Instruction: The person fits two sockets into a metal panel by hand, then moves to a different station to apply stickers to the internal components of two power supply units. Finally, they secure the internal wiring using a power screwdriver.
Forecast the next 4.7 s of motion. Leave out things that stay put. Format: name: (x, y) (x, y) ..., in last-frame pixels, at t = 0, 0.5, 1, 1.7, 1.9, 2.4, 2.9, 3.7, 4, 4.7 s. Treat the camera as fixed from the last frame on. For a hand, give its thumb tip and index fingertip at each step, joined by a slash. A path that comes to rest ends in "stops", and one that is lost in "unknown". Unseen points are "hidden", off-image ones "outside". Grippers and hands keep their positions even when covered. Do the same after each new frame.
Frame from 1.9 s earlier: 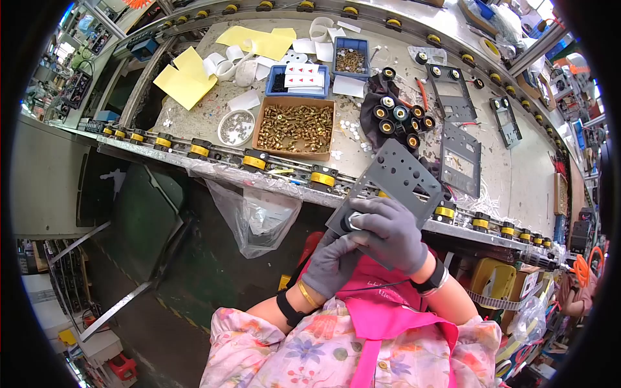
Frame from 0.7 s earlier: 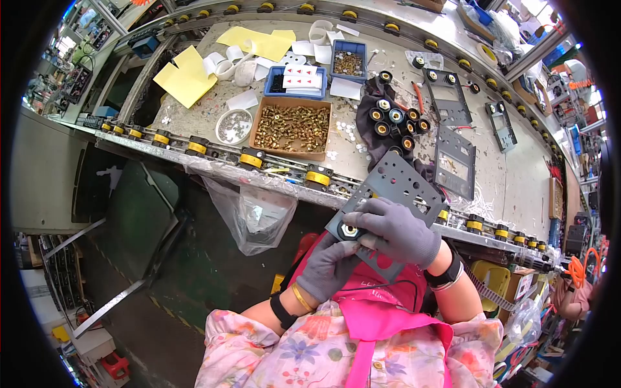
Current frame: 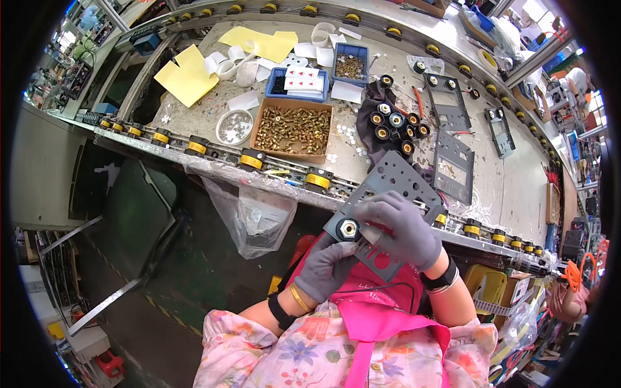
gray perforated metal panel: (385, 207) (386, 205) (390, 209) (386, 205) (382, 204) (348, 193) (325, 189) (358, 177) stops
black socket with brass core: (347, 229) (347, 228) (349, 230) (346, 228) (342, 224) (306, 204) (285, 195) (331, 183) stops
black socket with brass core: hidden hidden hidden hidden hidden (398, 157) (398, 157) (430, 169) (420, 218) (411, 273)
left hand: (351, 249)/(355, 219) (350, 245)/(357, 219) (352, 248)/(358, 224) (348, 244)/(354, 217) (347, 241)/(353, 215) (314, 221)/(319, 203) (290, 211)/(294, 190) (323, 221)/(325, 210) (381, 245)/(377, 215) (401, 252)/(399, 236)
right hand: (366, 236)/(364, 218) (362, 239)/(347, 207) (356, 237)/(344, 212) (363, 231)/(359, 213) (367, 230)/(362, 215) (314, 212)/(301, 196) (411, 170)/(407, 156) (427, 177)/(425, 151) (407, 230)/(432, 182) (439, 275)/(437, 217)

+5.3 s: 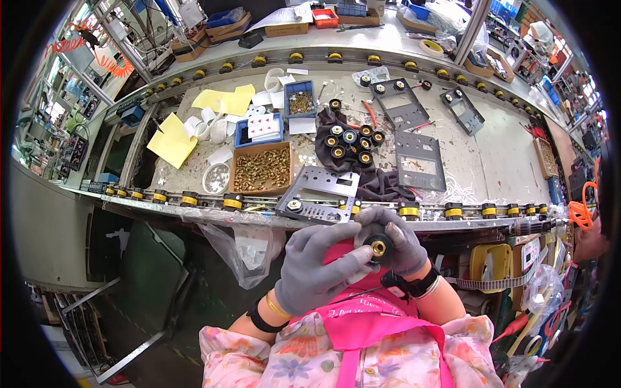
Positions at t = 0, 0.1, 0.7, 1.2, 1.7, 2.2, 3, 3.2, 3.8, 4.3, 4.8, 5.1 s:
gray perforated metal panel: (320, 195) (320, 195) (320, 195) (320, 195) (320, 195) (320, 195) (317, 196) (320, 198) (330, 221) (330, 221) (329, 218) (330, 216)
black socket with brass core: (294, 205) (294, 205) (294, 205) (294, 205) (294, 205) (294, 205) (293, 205) (296, 206) (296, 221) stops
black socket with brass core: (378, 248) (375, 252) (367, 255) (356, 248) (329, 226) (319, 214) (303, 233) (303, 246) (314, 256) stops
left hand: (365, 271)/(369, 251) (368, 274)/(374, 256) (370, 281)/(367, 258) (358, 270)/(358, 248) (311, 226)/(330, 217) (294, 206)/(315, 202) (283, 229)/(303, 226) (286, 242)/(302, 241) (302, 253)/(320, 242) (303, 254)/(318, 242) (310, 266)/(322, 247) (319, 267)/(325, 246)
right hand: (396, 225)/(360, 218) (390, 226)/(354, 222) (363, 246)/(347, 232) (370, 263)/(364, 223) (338, 243)/(327, 216) (338, 202)/(345, 158) (327, 187)/(328, 185) (314, 206)/(317, 206) (319, 245)/(319, 237) (325, 241)/(324, 233) (322, 262)/(324, 251) (324, 260)/(321, 254)

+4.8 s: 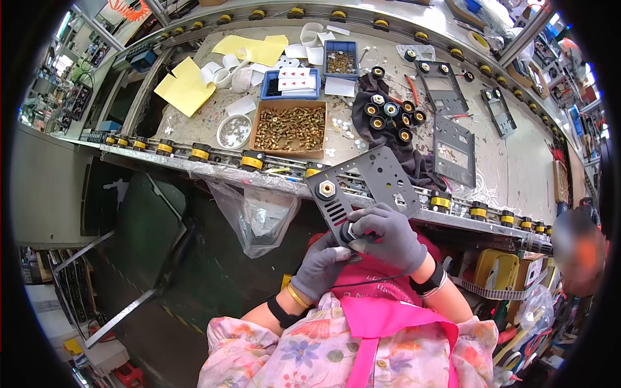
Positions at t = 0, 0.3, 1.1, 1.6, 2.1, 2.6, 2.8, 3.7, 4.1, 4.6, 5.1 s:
gray perforated metal panel: (362, 194) (362, 192) (365, 193) (371, 193) (375, 196) (373, 192) (369, 186) (386, 178) (490, 151) (507, 173) (507, 173)
gray perforated metal panel: (454, 150) (454, 150) (454, 150) (454, 150) (454, 150) (454, 150) (454, 150) (454, 150) (454, 150) (455, 152) (422, 153)
black socket with brass core: (327, 189) (328, 190) (330, 188) (336, 188) (341, 187) (339, 184) (333, 181) (340, 166) (435, 155) (504, 150) (504, 150)
black socket with brass core: (349, 232) (352, 233) (355, 233) (360, 235) (360, 235) (361, 232) (359, 228) (355, 215) (434, 191) (497, 168) (497, 168)
left hand: (344, 250)/(357, 228) (351, 251)/(358, 227) (350, 253)/(358, 234) (354, 254)/(362, 233) (356, 256)/(362, 234) (353, 253)/(361, 230) (353, 249)/(360, 226) (364, 235)/(372, 213) (385, 217)/(398, 202) (355, 228)/(366, 216) (348, 232)/(358, 222)
right hand: (356, 246)/(361, 234) (357, 243)/(355, 236) (359, 245)/(343, 226) (367, 247)/(345, 219) (362, 248)/(347, 231) (374, 246)/(376, 231) (367, 232)/(365, 209) (390, 237)/(373, 200) (490, 160)/(490, 138) (462, 181)/(454, 162) (427, 190)/(429, 167)

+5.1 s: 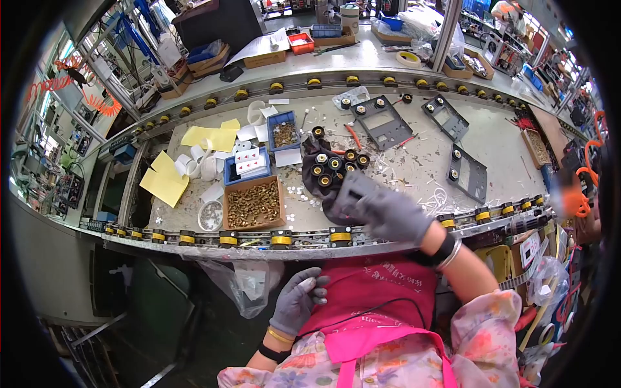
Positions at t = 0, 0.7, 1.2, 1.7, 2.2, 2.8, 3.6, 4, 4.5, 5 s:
gray perforated metal panel: (357, 197) (319, 229) (315, 225) (315, 225) (315, 225) (315, 225) (315, 225) (315, 225) (306, 230) (306, 255)
black socket with brass core: (351, 182) (351, 182) (354, 183) (335, 223) (344, 276) (317, 264) (306, 253) (307, 257) (280, 276) (284, 274)
silver hex nut: hidden hidden hidden hidden hidden hidden (305, 252) (307, 256) (302, 271) (297, 286)
left hand: (307, 281)/(316, 270) (298, 254)/(304, 251) (294, 261)/(300, 259) (313, 260)/(305, 237) (337, 295)/(341, 281) (306, 270)/(318, 262) (283, 254)/(304, 244) (292, 257)/(308, 254) (262, 279)/(280, 273) (268, 281)/(287, 264)
right hand: (368, 228)/(365, 208) (350, 190)/(355, 174) (352, 189)/(356, 173) (339, 237)/(324, 204) (364, 290)/(327, 260) (321, 276)/(316, 255) (370, 206)/(374, 180) (312, 274)/(308, 255) (302, 247)/(306, 244) (305, 297)/(302, 285)

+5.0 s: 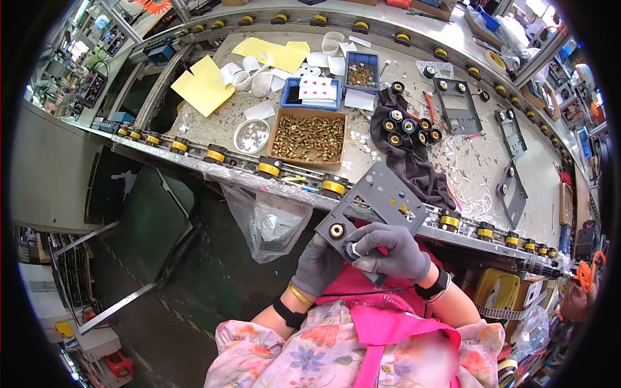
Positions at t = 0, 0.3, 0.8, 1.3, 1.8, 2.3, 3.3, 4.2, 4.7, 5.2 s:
gray perforated metal panel: (374, 217) (374, 216) (380, 210) (391, 221) (382, 221) (383, 216) (392, 227) (392, 230) (386, 226) (384, 218)
black socket with brass core: (337, 231) (340, 231) (341, 231) (345, 239) (342, 241) (347, 234) (354, 242) (356, 242) (351, 236) (346, 232)
silver hex nut: (353, 250) (353, 249) (359, 228) (347, 238) (341, 241) (331, 231) (354, 242) (358, 241) (352, 236) hidden
left hand: (319, 236)/(342, 219) (320, 235)/(342, 219) (343, 245)/(351, 220) (347, 257)/(357, 234) (344, 256)/(350, 234) (348, 251)/(351, 229) (357, 256)/(363, 228) (356, 257)/(364, 232) (351, 253)/(359, 230) (348, 250)/(354, 225)
right hand: (358, 266)/(360, 252) (359, 265)/(360, 251) (362, 244)/(364, 229) (361, 251)/(353, 240) (353, 253)/(343, 239) (346, 242)/(338, 220) (360, 249)/(351, 232) (367, 252)/(362, 233) (389, 238)/(381, 214) (376, 253)/(371, 238)

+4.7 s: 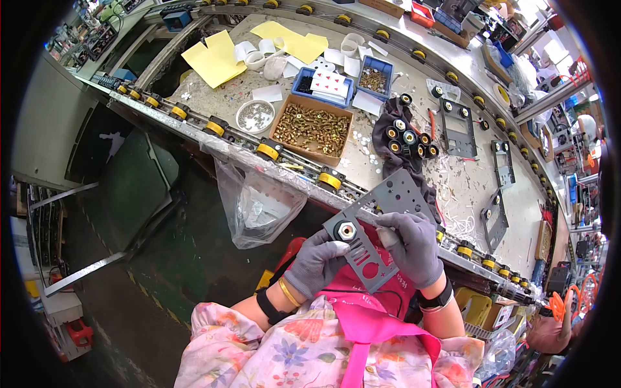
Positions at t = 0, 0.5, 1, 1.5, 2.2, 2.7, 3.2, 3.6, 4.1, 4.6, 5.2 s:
gray perforated metal panel: (380, 226) (380, 218) (360, 185) (377, 208) (354, 211) (386, 193) (445, 155) (398, 73) (414, 107) (428, 149) (428, 198)
black socket with brass core: (345, 231) (341, 226) (312, 197) (332, 212) (308, 222) (349, 203) (419, 140) (331, 38) (369, 52) (414, 86) (432, 140)
red and yellow plastic stool: (294, 246) (294, 246) hidden hidden hidden hidden hidden hidden (358, 311) (331, 307) (320, 319)
left hand: (344, 247)/(353, 226) (340, 244)/(349, 220) (313, 216)/(321, 194) (329, 234)/(337, 206) (306, 244)/(316, 214) (344, 228)/(355, 197) (424, 162)/(419, 140) (320, 41)/(346, 50) (359, 48)/(375, 67) (405, 79)/(414, 101) (429, 138)/(429, 155)
right hand: (384, 238)/(380, 213) (369, 249)/(368, 234) (411, 270)/(415, 266) (386, 267)/(388, 257) (380, 275)/(378, 270) (370, 282)/(369, 279) (409, 263)/(412, 250) (408, 312)/(408, 306) (356, 315)/(357, 311) (338, 301)/(346, 298) (317, 322)/(307, 328)

